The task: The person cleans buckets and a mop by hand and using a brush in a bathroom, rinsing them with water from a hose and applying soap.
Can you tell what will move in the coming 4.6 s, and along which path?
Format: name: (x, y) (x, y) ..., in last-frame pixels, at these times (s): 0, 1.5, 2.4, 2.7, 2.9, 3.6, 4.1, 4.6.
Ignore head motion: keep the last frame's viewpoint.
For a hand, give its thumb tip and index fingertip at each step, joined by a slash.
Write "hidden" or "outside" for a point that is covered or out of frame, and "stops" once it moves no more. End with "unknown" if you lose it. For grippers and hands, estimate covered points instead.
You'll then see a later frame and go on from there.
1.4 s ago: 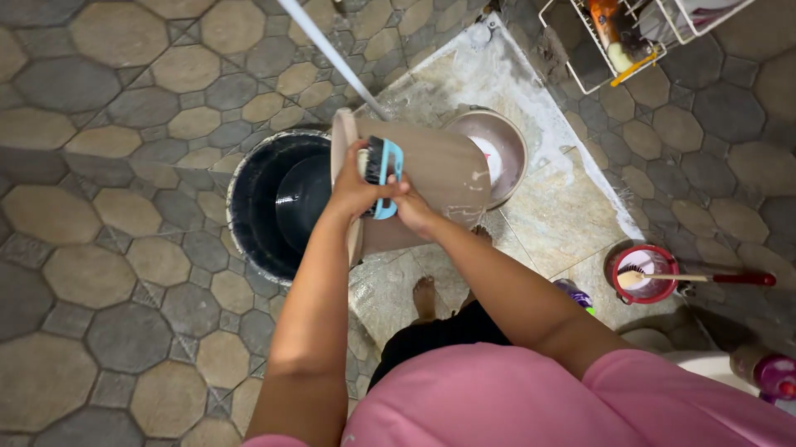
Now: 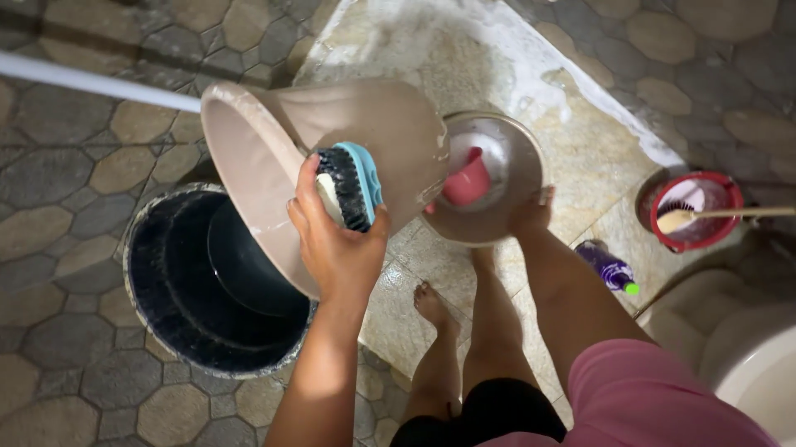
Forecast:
large beige bucket with white handle: (326, 168) (365, 377) outside outside outside outside outside outside
blue scrub brush: (351, 186) (306, 345) outside outside outside outside outside outside
small beige bucket: (483, 178) hidden (498, 188) stops
pink water dipper: (465, 181) outside outside outside outside (610, 248) (576, 287) (552, 315)
left hand: (380, 208)/(309, 155) (312, 363)/(252, 266) outside outside outside outside/(364, 428) outside/(531, 410) outside
right hand: (511, 215)/(522, 196) outside outside outside outside (581, 417)/(608, 375) outside outside

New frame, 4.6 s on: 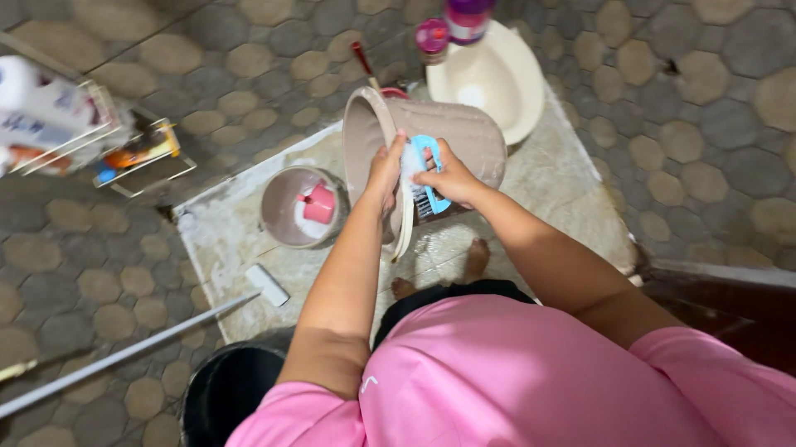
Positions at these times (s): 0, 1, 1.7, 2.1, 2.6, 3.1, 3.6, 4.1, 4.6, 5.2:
large beige bucket with white handle: (423, 151) (498, 95) (419, 131) (397, 136) (335, 115) (328, 101) (320, 97) (367, 115) (384, 140) (378, 138)
blue scrub brush: (428, 174) (543, 73) (426, 62) (389, 37) (384, 28) (391, 41) (345, 63) (330, 57) (347, 45) (378, 15)
left hand: (401, 134)/(409, 143) (490, 134)/(487, 118) (413, 119)/(401, 103) (368, 131)/(353, 112) (337, 135)/(325, 112) (299, 125)/(284, 121) (333, 122)/(316, 114) (335, 102)/(318, 97) (346, 116)/(331, 109) (352, 153)/(338, 141)
right hand: (414, 178)/(420, 151) (516, 74)/(545, 45) (421, 72)/(431, 21) (370, 66)/(391, 25) (361, 8)/outside (376, 55)/(387, 23) (335, 68)/(344, 29) (337, 73)/(319, 10) (344, 65)/(351, 30) outside/(350, 5)

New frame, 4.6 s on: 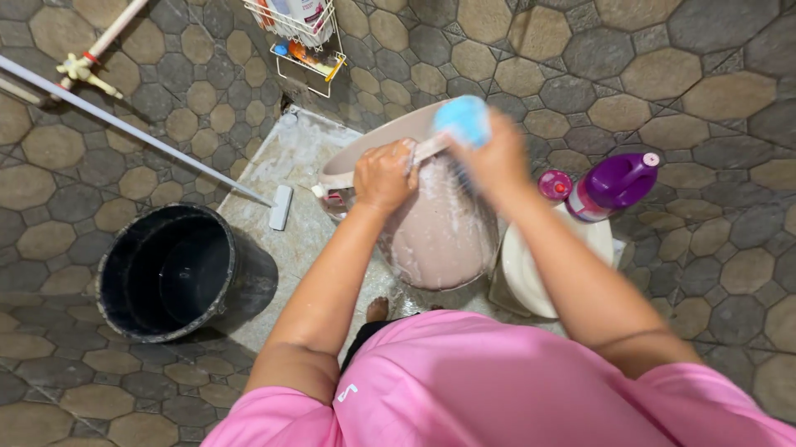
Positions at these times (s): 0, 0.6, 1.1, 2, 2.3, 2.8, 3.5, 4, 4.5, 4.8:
large beige bucket with white handle: (423, 199) (419, 193) (412, 162) (422, 186) (424, 177) (437, 172) (435, 187) (432, 172) (443, 167) (450, 148)
blue scrub brush: (461, 125) (510, 130) (458, 134) (505, 176) (509, 174) (456, 161) (535, 176) (459, 167) (525, 170) (538, 188)
left hand: (417, 161)/(413, 148) (395, 184)/(394, 168) (409, 183)/(401, 164) (410, 221)/(414, 197) (418, 220)/(425, 194) (420, 209)/(429, 190) (388, 145)/(399, 151) (420, 198)/(426, 166) (434, 198)/(441, 156) (423, 190)/(424, 148)
right hand: (446, 134)/(474, 121) (514, 98)/(500, 108) (465, 102)/(448, 104) (461, 165)/(490, 153) (486, 155)/(511, 151) (444, 151)/(466, 140) (531, 159)/(531, 157) (458, 161)/(494, 144) (479, 153)/(503, 147) (530, 173)/(545, 179)

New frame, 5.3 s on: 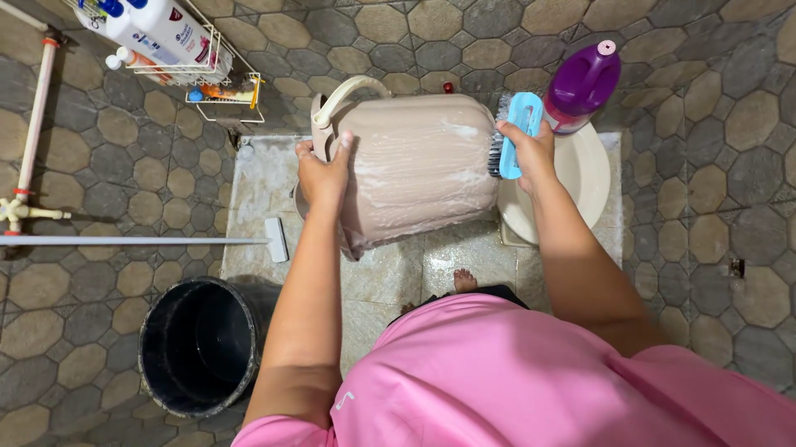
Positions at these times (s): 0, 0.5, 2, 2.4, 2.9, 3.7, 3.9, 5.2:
large beige bucket with white handle: (404, 168) (442, 163) (467, 142) (462, 141) (450, 133) (538, 196) (536, 197) (559, 186)
blue scrub brush: (516, 134) (555, 111) (455, 113) (457, 123) (540, 162) (630, 205) (621, 210) (569, 175)
left hand: (354, 137)/(329, 140) (352, 138)/(347, 169) (441, 146)/(427, 139) (432, 160)/(419, 140) (424, 160)/(416, 145) (475, 207)/(466, 189) (479, 223)/(475, 206) (517, 203)/(491, 206)
right hand: (501, 124)/(515, 112) (540, 104)/(557, 89) (445, 120)/(467, 74) (451, 129)/(475, 93) (533, 144)/(552, 144) (636, 188)/(650, 197) (628, 195)/(639, 202) (556, 179)/(578, 169)

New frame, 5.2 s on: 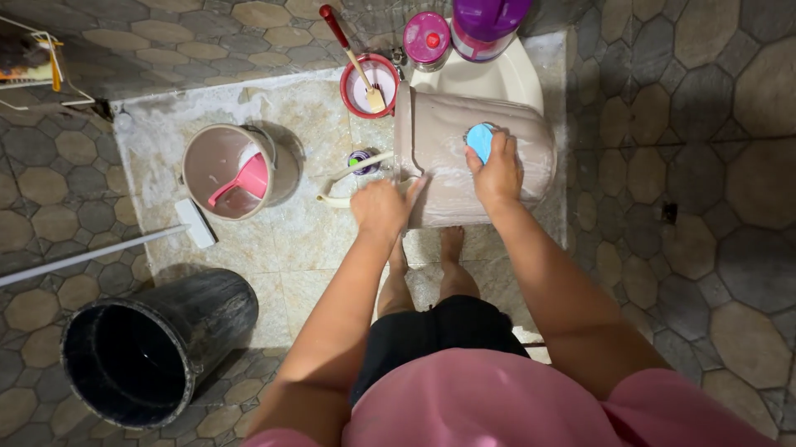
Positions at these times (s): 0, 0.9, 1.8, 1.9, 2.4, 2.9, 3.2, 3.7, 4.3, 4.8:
large beige bucket with white handle: (470, 159) (473, 155) (470, 163) (468, 164) (470, 157) (474, 153) (477, 135) (473, 147) (468, 146) (462, 120)
blue scrub brush: (480, 143) (454, 157) (528, 130) (481, 123) (427, 153) (463, 168) (453, 158) (523, 148) (499, 148) (527, 143)
left hand: (420, 189)/(394, 192) (406, 142)/(406, 158) (395, 164)/(398, 175) (398, 161)/(398, 173) (402, 140)/(404, 152) (403, 134)/(403, 142) (422, 145)/(404, 137) (428, 149)/(414, 139) (423, 162)/(417, 165) (465, 163)/(446, 155)
right hand: (466, 150)/(491, 133) (450, 159)/(476, 154) (475, 120)/(489, 121) (453, 119)/(475, 119) (430, 154)/(444, 150) (484, 148)/(501, 155) (493, 151)/(509, 163) (499, 158)/(535, 152) (485, 146)/(521, 121) (517, 132)/(537, 129)

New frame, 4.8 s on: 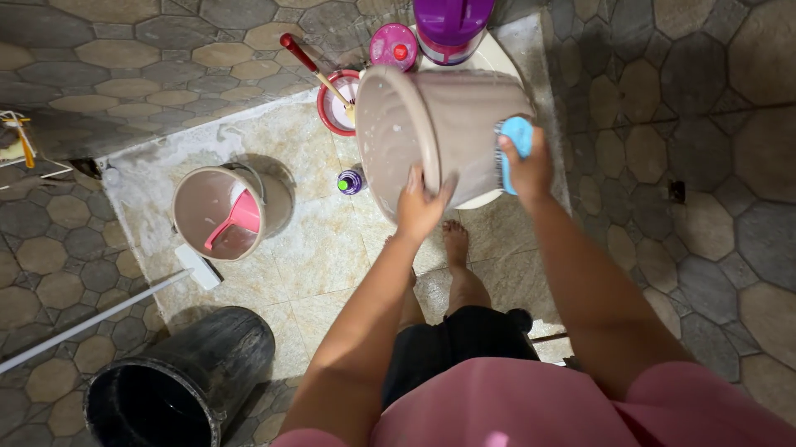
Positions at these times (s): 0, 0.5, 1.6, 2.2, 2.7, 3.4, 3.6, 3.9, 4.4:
large beige bucket with white handle: (442, 139) (441, 137) (448, 169) (449, 173) (455, 176) (453, 180) (454, 187) (452, 184) (446, 155)
blue scrub brush: (514, 149) (492, 131) (498, 138) (400, 140) (400, 130) (542, 148) (530, 149) (525, 150) (455, 138)
left hand: (452, 184)/(431, 176) (444, 162)/(431, 168) (392, 165)/(390, 175) (385, 167)/(384, 178) (392, 172)/(394, 181) (387, 195)/(385, 205) (390, 206)/(385, 206) (398, 144)/(394, 159) (400, 183)/(402, 189)
right hand: (502, 140)/(522, 133) (487, 113)/(505, 111) (490, 128)/(512, 125) (400, 149)/(420, 120) (401, 115)/(415, 105) (532, 127)/(544, 111) (532, 133)/(551, 115) (519, 137)/(539, 110) (441, 156)/(475, 118)

